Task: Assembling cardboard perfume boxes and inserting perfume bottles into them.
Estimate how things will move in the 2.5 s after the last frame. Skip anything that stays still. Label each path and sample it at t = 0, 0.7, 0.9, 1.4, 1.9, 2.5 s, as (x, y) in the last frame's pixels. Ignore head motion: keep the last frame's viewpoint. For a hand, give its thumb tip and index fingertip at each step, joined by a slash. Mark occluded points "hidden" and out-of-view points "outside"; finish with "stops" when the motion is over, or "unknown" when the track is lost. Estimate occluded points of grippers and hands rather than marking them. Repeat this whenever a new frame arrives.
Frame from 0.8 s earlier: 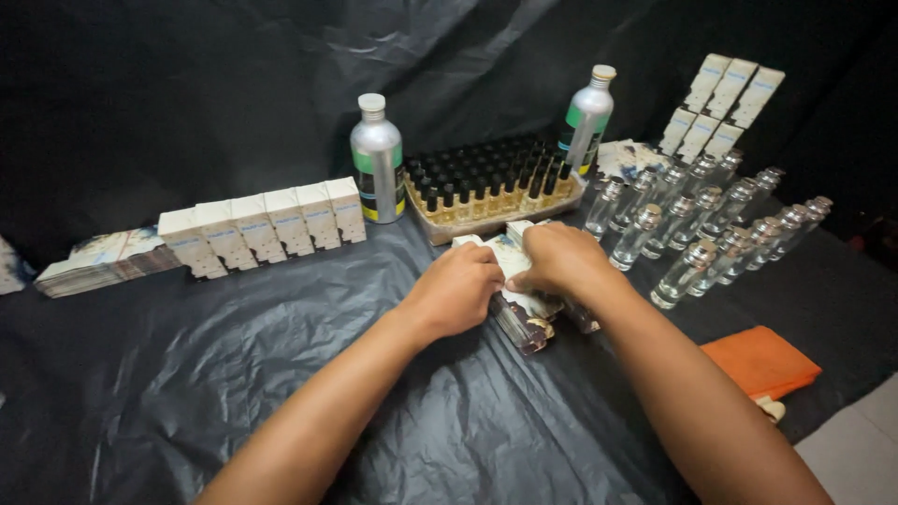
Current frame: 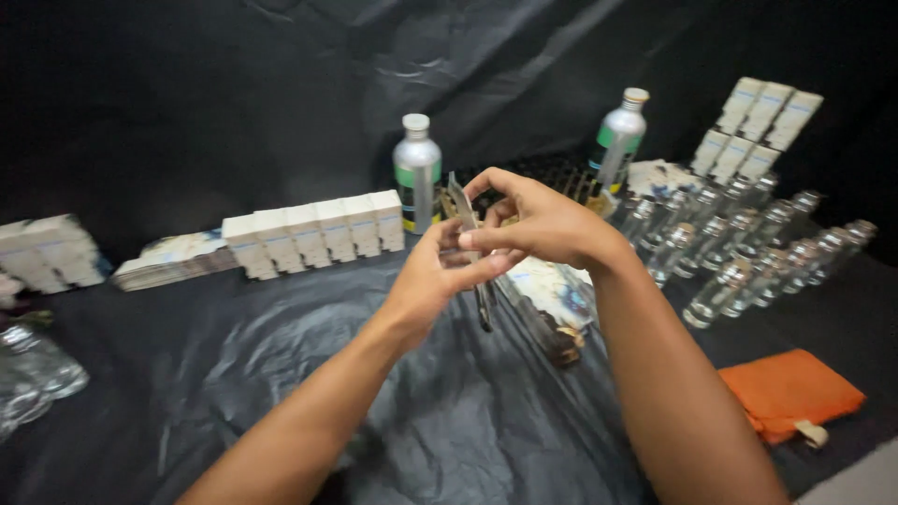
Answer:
flat printed cardboard perfume box: (470, 250) (346, 269) (319, 269) (311, 284) (303, 294) (295, 294)
left hand: (514, 257)/(462, 219) (360, 253)/(344, 250) (332, 249)/(320, 244) (320, 269)/(309, 264) (309, 276)/(303, 270) (301, 273)/(293, 275)
right hand: (469, 240)/(465, 207) (362, 238)/(375, 225) (349, 266)/(359, 254) (335, 250)/(347, 249) (334, 264)/(345, 261) (327, 286)/(336, 282)

